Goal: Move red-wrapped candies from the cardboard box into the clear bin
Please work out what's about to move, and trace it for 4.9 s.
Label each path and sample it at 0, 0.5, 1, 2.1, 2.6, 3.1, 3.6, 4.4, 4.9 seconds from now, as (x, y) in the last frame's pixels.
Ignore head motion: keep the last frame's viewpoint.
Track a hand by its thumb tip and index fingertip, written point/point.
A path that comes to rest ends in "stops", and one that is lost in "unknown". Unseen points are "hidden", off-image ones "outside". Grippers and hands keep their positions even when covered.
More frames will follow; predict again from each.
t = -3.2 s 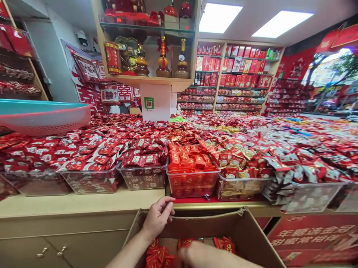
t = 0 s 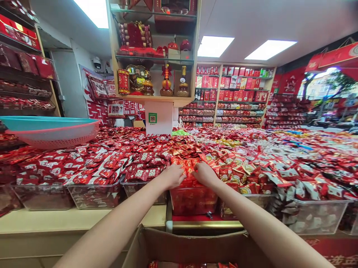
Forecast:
red-wrapped candy: hidden hidden hidden (203, 237) (195, 231) (199, 231) hidden hidden hidden
red-wrapped candy: hidden hidden hidden (200, 250) (191, 238) (195, 248) (190, 239) (190, 241) (189, 242)
right hand: (194, 172)/(195, 171) outside outside (207, 219)/(207, 231) (203, 223)/(201, 225) (202, 226)/(205, 229) (197, 196)/(196, 190) (192, 192)/(188, 191) (197, 180)/(194, 182)

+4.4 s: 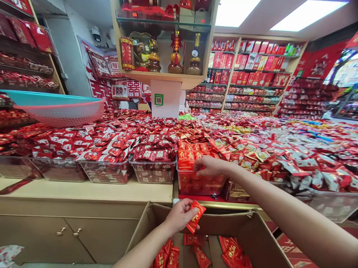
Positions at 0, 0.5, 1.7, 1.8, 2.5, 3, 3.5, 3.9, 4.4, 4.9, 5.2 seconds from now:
red-wrapped candy: (195, 216) (195, 216) (198, 208) (197, 206) (203, 183) (195, 142) hidden hidden hidden hidden hidden
red-wrapped candy: hidden hidden hidden hidden hidden hidden hidden hidden (188, 207) (194, 221) (196, 216)
left hand: (200, 209)/(198, 208) (201, 208)/(198, 209) (201, 209)/(200, 197) (199, 205)/(198, 195) (188, 194)/(191, 201) (189, 196)/(190, 202) (191, 198)/(190, 202) (191, 198)/(190, 202) (183, 192)/(191, 203) (198, 216)/(197, 202) (201, 217)/(198, 206)
right hand: (199, 173)/(195, 172) (205, 163)/(202, 165) (202, 200)/(206, 208) (201, 203)/(204, 205) (216, 189)/(209, 184) (196, 143)/(196, 144) (209, 139)/(211, 141) (209, 142)/(212, 142) (198, 212)/(194, 211) (201, 211)/(197, 205) (202, 208)/(202, 212)

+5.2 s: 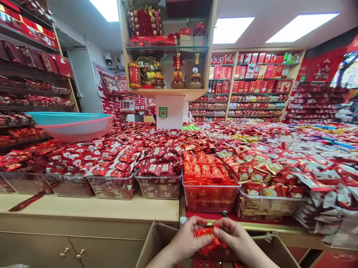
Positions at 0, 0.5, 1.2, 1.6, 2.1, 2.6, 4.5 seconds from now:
red-wrapped candy: (207, 239) (205, 237) (203, 219) (201, 218) (205, 226) (193, 152) hidden
left hand: (213, 240)/(208, 226) (214, 241)/(206, 224) (210, 227)/(200, 208) (207, 225)/(197, 204) (193, 208)/(196, 209) (198, 216)/(197, 218) (202, 225)/(201, 222)
right hand: (212, 230)/(213, 233) (214, 231)/(218, 235) (217, 224)/(220, 229) (213, 229)/(215, 227) (221, 242)/(211, 232) (196, 155)/(194, 153) outside

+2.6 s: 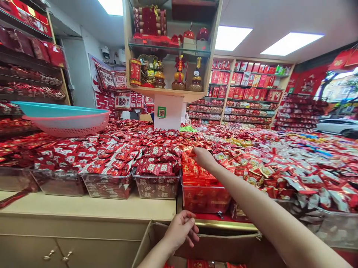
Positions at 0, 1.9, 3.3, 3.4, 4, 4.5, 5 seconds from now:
left hand: (196, 217)/(195, 218) (201, 225)/(199, 223) (206, 225)/(204, 218) (206, 225)/(205, 218) (210, 232)/(212, 222) (210, 227)/(209, 217) (211, 228)/(207, 216)
right hand: (196, 156)/(193, 154) outside (207, 229)/(209, 218) (208, 228)/(210, 221) (211, 221)/(212, 221) stops

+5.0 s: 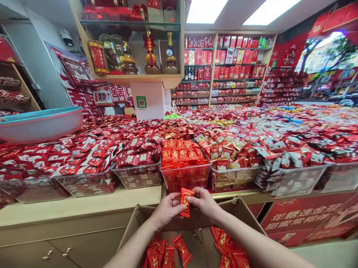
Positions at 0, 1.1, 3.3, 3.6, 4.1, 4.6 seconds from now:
red-wrapped candy: (186, 202) (186, 158) hidden hidden hidden hidden
red-wrapped candy: hidden hidden hidden (192, 224) (188, 203) (181, 200)
left hand: (186, 204)/(185, 195) (170, 190)/(178, 193) (188, 263)/(191, 250) (194, 231)/(196, 231) (187, 206)/(192, 205) (185, 204)/(181, 186)
right hand: (187, 197)/(190, 197) (186, 163)/(184, 158) (197, 252)/(197, 251) (192, 215)/(191, 209) (194, 191)/(196, 197) (189, 209)/(189, 202)

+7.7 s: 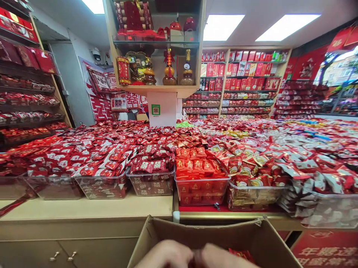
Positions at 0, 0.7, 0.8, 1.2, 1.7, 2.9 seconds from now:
red-wrapped candy: hidden (205, 219) (205, 220) (210, 228) (207, 218) (196, 161)
left hand: outside (207, 226)/(212, 226) (204, 221)/(212, 226) (202, 221)/(212, 236) (204, 217)/(211, 226) (188, 204)/(190, 211)
right hand: (194, 267)/(195, 267) (209, 204)/(209, 216) (210, 205)/(211, 217) (210, 230)/(207, 221) (212, 205)/(213, 213) (198, 165)/(194, 160)

